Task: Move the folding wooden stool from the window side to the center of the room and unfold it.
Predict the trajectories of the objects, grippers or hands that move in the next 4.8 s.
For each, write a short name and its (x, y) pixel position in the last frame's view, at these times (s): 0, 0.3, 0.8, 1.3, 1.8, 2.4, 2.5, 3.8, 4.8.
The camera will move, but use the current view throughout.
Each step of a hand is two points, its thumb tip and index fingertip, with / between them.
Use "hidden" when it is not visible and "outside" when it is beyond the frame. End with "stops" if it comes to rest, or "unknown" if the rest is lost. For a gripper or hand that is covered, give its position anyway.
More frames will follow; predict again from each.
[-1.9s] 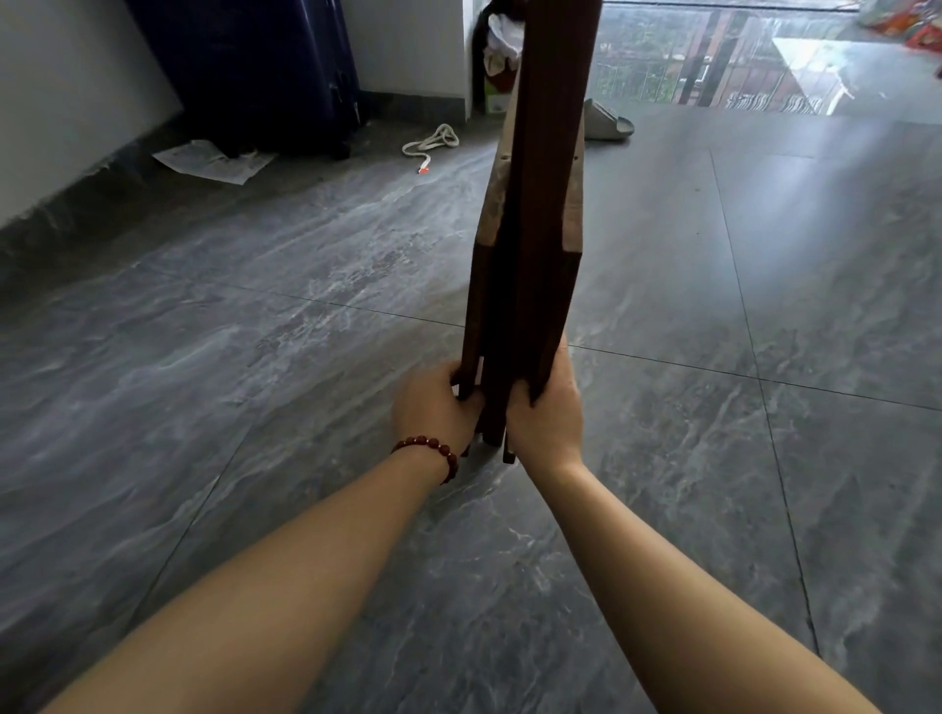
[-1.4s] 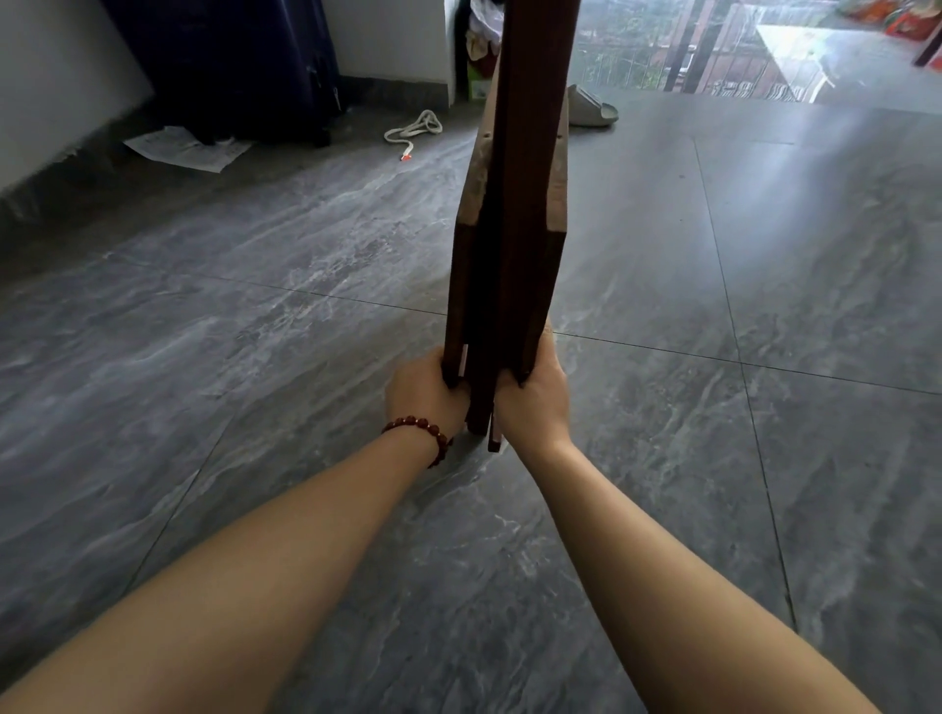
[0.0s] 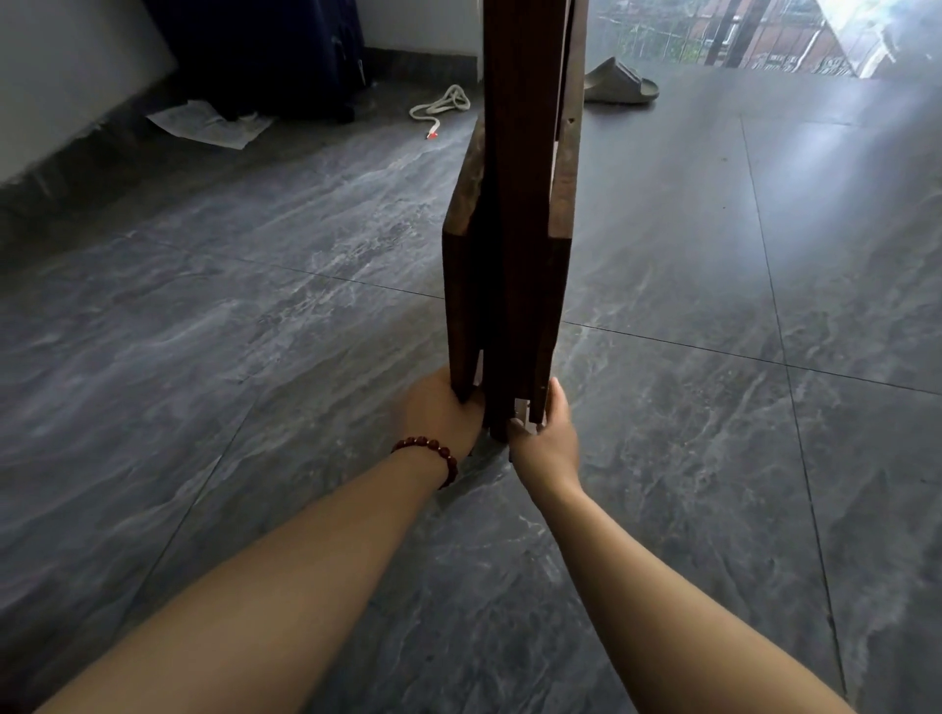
folding wooden stool: (512, 221) (515, 227) (518, 234) (533, 244) (500, 238) (576, 237) (592, 235) (563, 250) (548, 235)
left hand: (479, 381)/(476, 398) (475, 380)/(471, 402) (482, 396)/(473, 402) (479, 424)/(484, 441) (482, 428)/(477, 440) (489, 425)/(486, 440) (491, 427)/(490, 442) (498, 441)/(491, 432) (490, 429)/(500, 431)
right hand: (502, 414)/(541, 370) (502, 424)/(519, 412) (503, 435)/(513, 436) (504, 436)/(511, 425) (502, 437)/(504, 430) (518, 439)/(520, 431) (522, 439)/(521, 434) (527, 457)/(522, 444) (529, 448)/(519, 432)

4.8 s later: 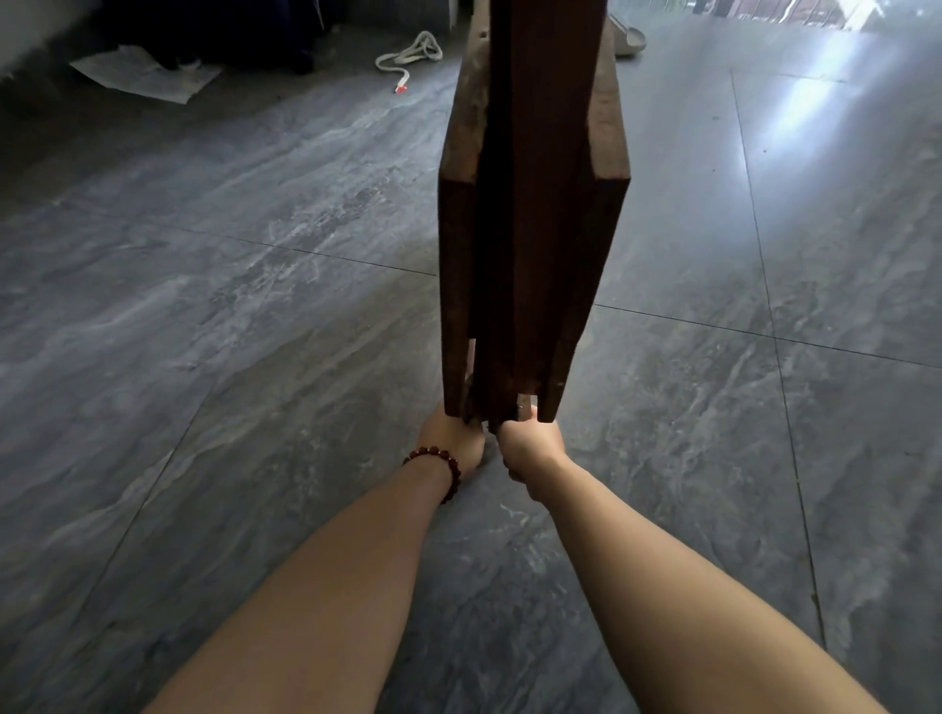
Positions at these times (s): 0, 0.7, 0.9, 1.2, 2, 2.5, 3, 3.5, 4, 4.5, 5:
folding wooden stool: (530, 199) (472, 170) (498, 184) (484, 187) (509, 205) (622, 212) (634, 205) (636, 210) (658, 202) (648, 204) (653, 188)
left hand: (469, 416)/(479, 418) (411, 427)/(400, 426) (417, 431)/(406, 429) (415, 430)/(405, 429) (447, 426)/(444, 428) (515, 426)/(504, 421) (516, 428)/(503, 422) (521, 437)/(510, 431) (523, 435)/(516, 437) (531, 438)/(512, 435) (532, 457)/(500, 429)
right hand: (511, 435)/(500, 419) (531, 443)/(523, 422) (538, 444)/(532, 424) (532, 444)/(525, 425) (550, 462)/(545, 444) (591, 459)/(585, 441) (613, 457)/(608, 441) (617, 457)/(613, 441) (622, 457)/(621, 443) (624, 461)/(620, 450) (615, 455)/(626, 459)

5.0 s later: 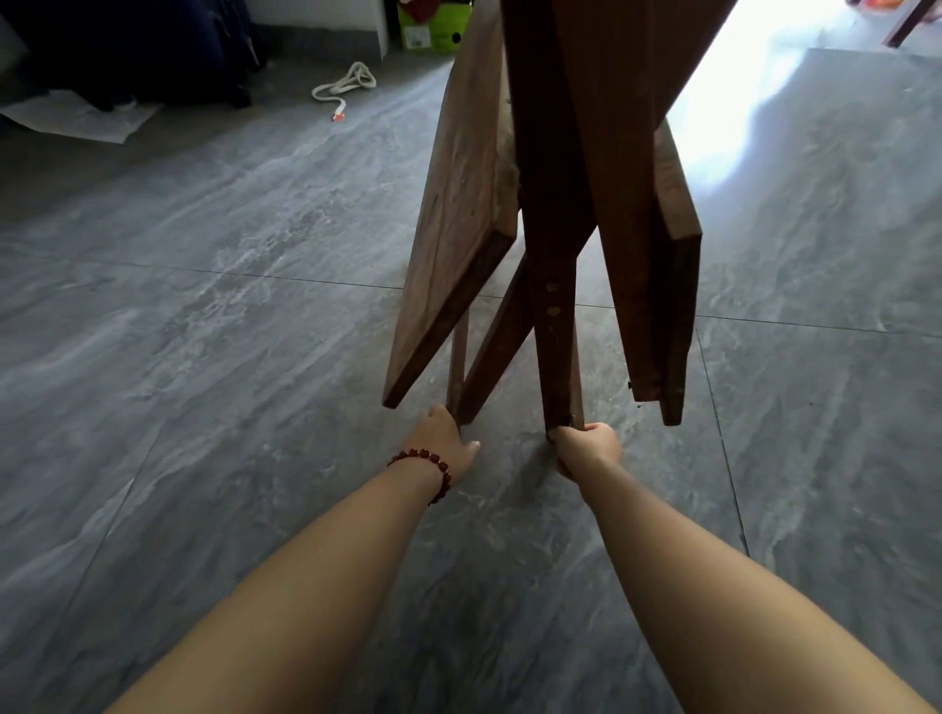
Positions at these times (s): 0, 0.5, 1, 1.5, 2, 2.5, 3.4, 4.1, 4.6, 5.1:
folding wooden stool: (559, 191) (544, 166) outside outside (556, 46) (560, 29) outside outside outside outside
left hand: (478, 440)/(448, 419) (507, 435)/(463, 383) (551, 345)/(472, 336) (509, 121)/(497, 204) (467, 142)/(475, 277) (479, 123)/(519, 194) unknown
right hand: (553, 431)/(565, 435) (528, 431)/(557, 408) (576, 354)/(629, 337) (694, 166)/(696, 256) (686, 163)/(623, 268) (681, 149)/(640, 180) (771, 141)/(760, 141) outside outside outside/(939, 102)

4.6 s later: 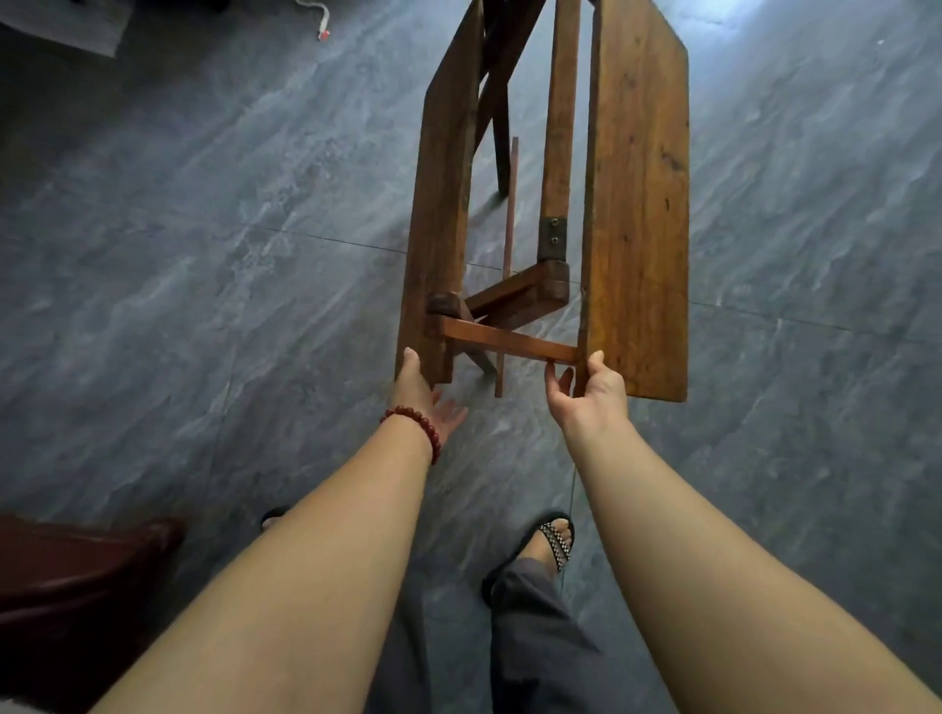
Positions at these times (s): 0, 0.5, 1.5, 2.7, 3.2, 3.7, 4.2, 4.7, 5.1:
folding wooden stool: (537, 191) (531, 208) (487, 187) (465, 187) (460, 188) (457, 189) (457, 193) (463, 182) (469, 162)
left hand: (412, 340)/(437, 374) (431, 328)/(465, 325) (384, 308)/(395, 332) (366, 324)/(381, 339) (383, 327)/(366, 350) (376, 340)/(360, 372) (382, 354)/(358, 383) (389, 344)/(364, 380) (384, 347)/(325, 399)
right hand: (593, 343)/(582, 358) (586, 347)/(577, 356) (584, 351)/(573, 367) (557, 332)/(538, 336) (562, 347)/(541, 351) (575, 341)/(545, 359) (577, 346)/(544, 375) (554, 338)/(546, 362) (558, 322)/(562, 388)

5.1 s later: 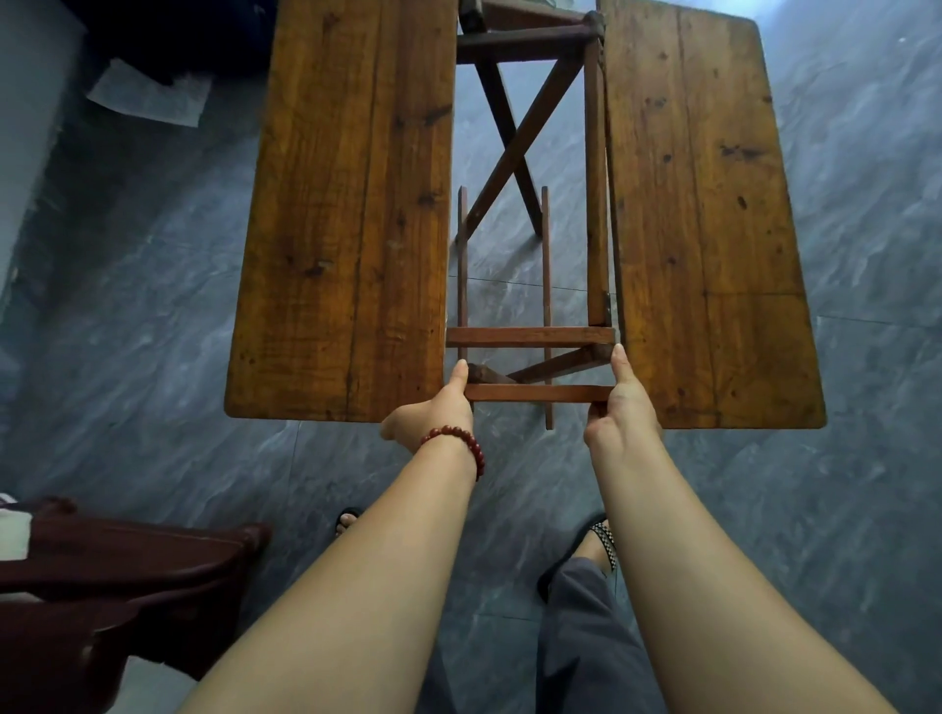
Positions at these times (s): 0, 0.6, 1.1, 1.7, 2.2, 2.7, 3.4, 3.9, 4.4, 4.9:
folding wooden stool: (524, 206) (537, 193) (535, 184) (535, 188) (537, 189) (538, 190) (545, 192) (549, 199) (548, 215) (557, 216)
left hand: (466, 361)/(416, 407) (470, 372)/(428, 416) (473, 362)/(421, 410) (443, 380)/(418, 420) (448, 375)/(429, 417) (445, 379)/(422, 420) (451, 413)/(442, 432) (453, 396)/(448, 406) (455, 412)/(444, 417) (471, 415)/(455, 421)
right hand: (608, 333)/(612, 389) (616, 343)/(618, 400) (609, 335)/(616, 390) (638, 351)/(621, 401) (647, 364)/(621, 406) (638, 370)/(618, 413) (649, 388)/(631, 410) (628, 385)/(622, 414) (615, 412)/(610, 433) (624, 410)/(621, 434)

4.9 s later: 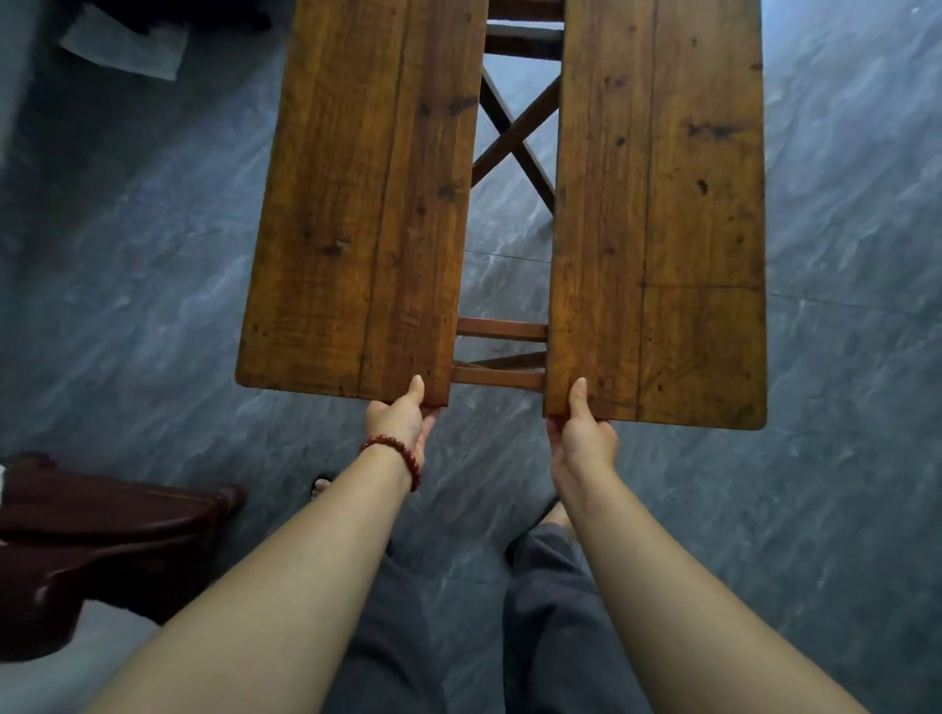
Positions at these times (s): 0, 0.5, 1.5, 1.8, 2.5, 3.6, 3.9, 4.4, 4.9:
folding wooden stool: (514, 177) (513, 193) (510, 238) (496, 262) (513, 249) (562, 255) stops
left hand: (422, 379)/(410, 385) (426, 384)/(418, 387) (462, 415)/(448, 417) (453, 430)/(439, 433) (466, 399)/(456, 402) (522, 415)/(504, 419) (526, 412)/(510, 421) (547, 435)/(536, 441) (558, 447)/(542, 360)
right hand: (575, 378)/(572, 402) (574, 380)/(567, 403) (550, 399)/(548, 427) (523, 427)/(521, 447) (524, 406)/(524, 418) (569, 415)/(566, 427) (567, 413)/(564, 427) (550, 434)/(550, 451) (551, 439)/(569, 364)

